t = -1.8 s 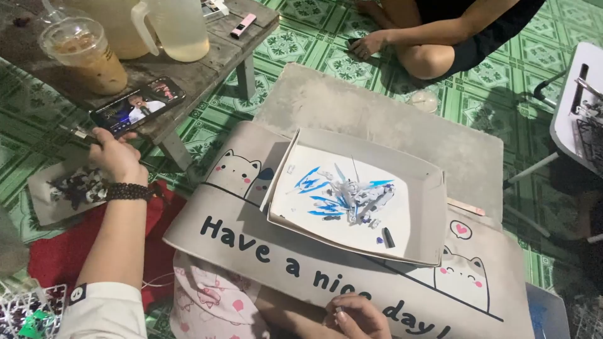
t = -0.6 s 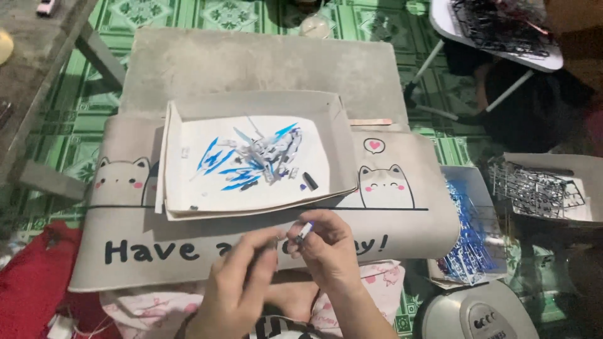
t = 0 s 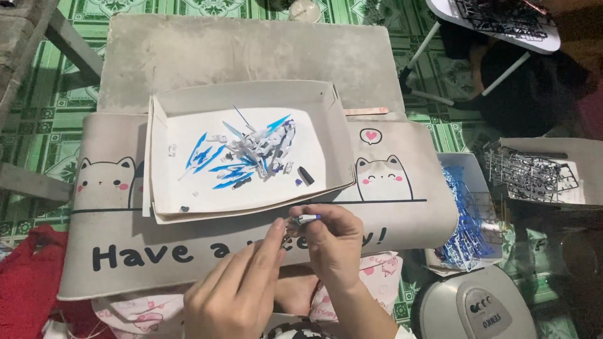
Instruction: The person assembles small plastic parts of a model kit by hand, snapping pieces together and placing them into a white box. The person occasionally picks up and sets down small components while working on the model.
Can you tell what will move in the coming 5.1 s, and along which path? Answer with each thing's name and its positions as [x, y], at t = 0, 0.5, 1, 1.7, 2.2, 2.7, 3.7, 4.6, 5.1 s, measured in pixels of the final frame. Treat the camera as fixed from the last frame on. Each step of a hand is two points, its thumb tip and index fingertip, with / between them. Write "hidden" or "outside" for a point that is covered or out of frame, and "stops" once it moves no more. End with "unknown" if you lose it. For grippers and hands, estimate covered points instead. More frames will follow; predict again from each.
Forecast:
black hobby knife: [285, 250] [294, 240] [293, 241] hidden hidden hidden hidden hidden hidden
small white model part with purple tip: [304, 219] [309, 222] [307, 229] [320, 230] [326, 230] [323, 239] [337, 236] [344, 257] [344, 256]
left hand: [282, 245]/[279, 222] [288, 242]/[284, 225] [290, 251]/[289, 222] [272, 241]/[305, 214] [273, 247]/[314, 215] [300, 252]/[314, 232] [311, 257]/[326, 221] [314, 264]/[331, 240] [312, 263]/[329, 238]
right hand: [314, 226]/[309, 212] [309, 232]/[314, 216] [307, 233]/[308, 220] [317, 237]/[320, 223] [330, 228]/[324, 221] [324, 243]/[328, 239] [334, 241]/[337, 230] [340, 258]/[341, 251] [341, 254]/[342, 250]

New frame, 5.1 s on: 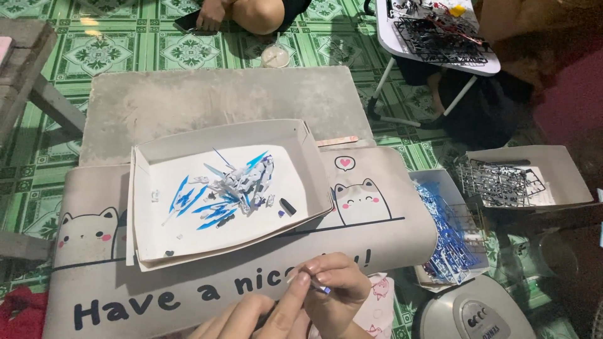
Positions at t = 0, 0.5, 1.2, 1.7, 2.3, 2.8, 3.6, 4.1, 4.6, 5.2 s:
black hobby knife: hidden hidden hidden [184, 329] [188, 325] [225, 300] [269, 271] [277, 276] hidden hidden
small white model part with purple tip: [319, 285] [316, 282] [308, 246] [308, 254] [299, 250] [292, 232] [291, 249] [296, 257] [291, 252] [273, 194]
left hand: [290, 297]/[302, 269] [276, 308]/[302, 268] [284, 253]/[298, 235] [282, 273]/[298, 240] [268, 260]/[294, 242] [268, 245]/[284, 227] [273, 270]/[271, 234] [276, 275]/[270, 241] [271, 262]/[276, 242] [250, 216]/[266, 190]
right hand: [317, 284]/[317, 279] [313, 281]/[314, 277] [305, 250]/[308, 243] [323, 264]/[309, 249] [306, 255]/[295, 238] [303, 242]/[291, 218] [291, 261]/[302, 238] [304, 264]/[305, 249] [294, 257]/[299, 242] [271, 204]/[274, 193]

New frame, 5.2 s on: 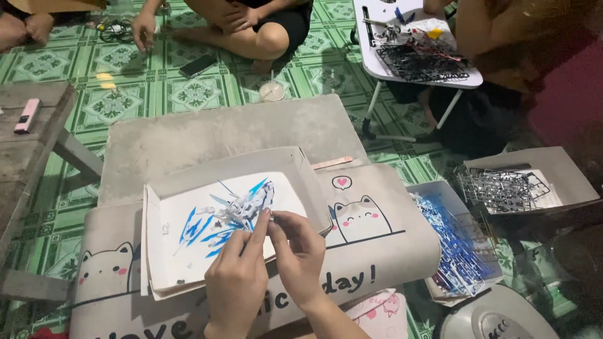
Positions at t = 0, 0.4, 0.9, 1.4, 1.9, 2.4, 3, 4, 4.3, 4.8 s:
small white model part with purple tip: [271, 217] [265, 212] [268, 217] [263, 216] [250, 217] [217, 228] [192, 218] [201, 233] [194, 225] [205, 213]
left hand: [252, 239]/[265, 213] [250, 238]/[258, 208] [242, 244]/[263, 209] [239, 246]/[258, 212] [239, 239]/[249, 211] [213, 242]/[218, 224] [193, 238]/[199, 214] [182, 241]/[191, 233] [178, 231]/[185, 224] [173, 236]/[183, 226]
right hand: [271, 226]/[273, 216] [265, 221]/[261, 208] [270, 223]/[267, 210] [264, 223]/[261, 210] [255, 225]/[249, 213] [220, 230]/[212, 220] [194, 217]/[197, 218] [210, 230]/[200, 227] [203, 223]/[194, 219] [211, 213]/[208, 205]

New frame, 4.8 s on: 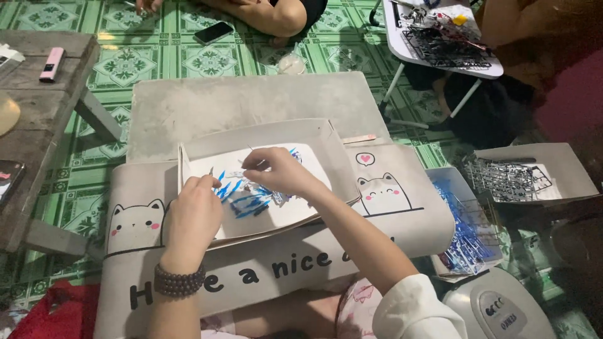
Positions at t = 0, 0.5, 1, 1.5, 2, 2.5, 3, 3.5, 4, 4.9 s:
black hobby knife: [210, 173] [231, 165] [251, 166] [280, 166] stops
long white and purple model limb: [294, 165] [294, 165] [289, 175] [312, 149] [320, 147] [337, 146] [317, 160] stops
white and dark gray model joint assembly: hidden hidden hidden hidden hidden hidden [297, 163] [299, 202] [307, 200] [309, 180]
left hand: [208, 194]/[216, 186] [227, 189]/[235, 177] [263, 180]/[258, 160] [307, 161]/[296, 134] [316, 156]/[306, 155] [294, 142]/[300, 160] [298, 172]/[287, 152] [313, 216]/[307, 191] [306, 209]/[306, 203] [306, 191]/[308, 182]
right hand: [246, 174]/[242, 167] [304, 185]/[292, 165] [283, 171]/[285, 142] [308, 153]/[313, 125] [322, 148]/[314, 136] [335, 131]/[329, 120] [304, 168]/[293, 146] [314, 207]/[309, 192] [317, 198]/[318, 198] [318, 178]/[310, 167]

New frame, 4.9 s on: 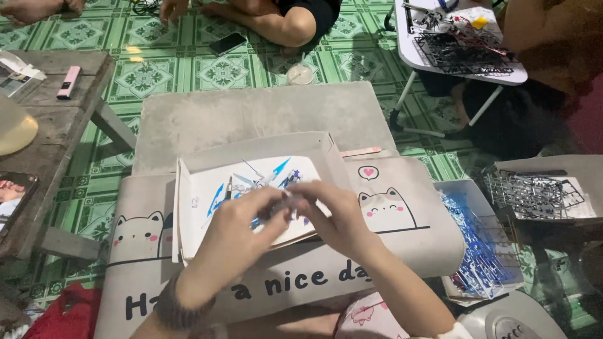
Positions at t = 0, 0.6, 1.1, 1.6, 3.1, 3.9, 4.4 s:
white and dark gray model joint assembly: [289, 202] [290, 184] [291, 192] [294, 210] [275, 233] [302, 242] [304, 246]
left hand: [286, 214]/[290, 204] [276, 176]/[279, 185] [269, 181]/[266, 171] [284, 199]/[292, 191] [265, 220]/[273, 226] [286, 255]/[285, 241] [301, 257]/[299, 256]
right hand: [298, 201]/[291, 189] [288, 194]/[284, 163] [288, 197]/[283, 165] [285, 222]/[287, 206] [283, 239]/[279, 230] [304, 253]/[306, 232] [310, 255]/[311, 237]

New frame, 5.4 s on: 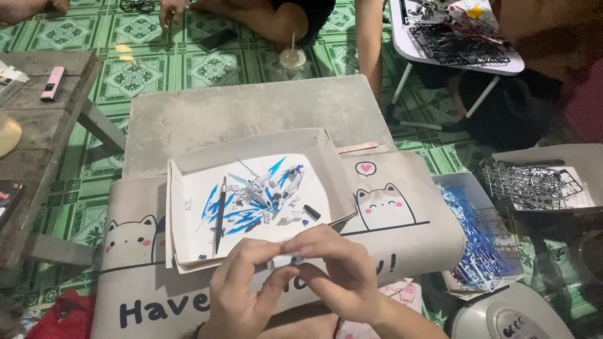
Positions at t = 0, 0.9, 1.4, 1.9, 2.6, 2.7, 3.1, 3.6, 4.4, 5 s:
white and dark gray model joint assembly: [285, 260] [293, 249] [304, 260] [289, 224] [295, 204] [295, 213] [285, 229] [283, 214] [288, 212] [288, 228]
left hand: [290, 270]/[280, 250] [294, 256]/[285, 247] [297, 270]/[298, 265] [315, 249]/[289, 229] [274, 180]/[272, 184] [279, 201]/[288, 201] [292, 230]/[277, 227] [280, 215]/[277, 240] [283, 208]/[292, 231] [282, 251]/[287, 236]
right hand: [305, 266]/[301, 253] [304, 260]/[294, 256] [306, 262]/[316, 279] [296, 224]/[293, 240] [299, 189]/[299, 224] [301, 199]/[301, 238] [293, 209]/[284, 243] [290, 213]/[285, 237] [296, 211]/[291, 226] [303, 226]/[303, 240]

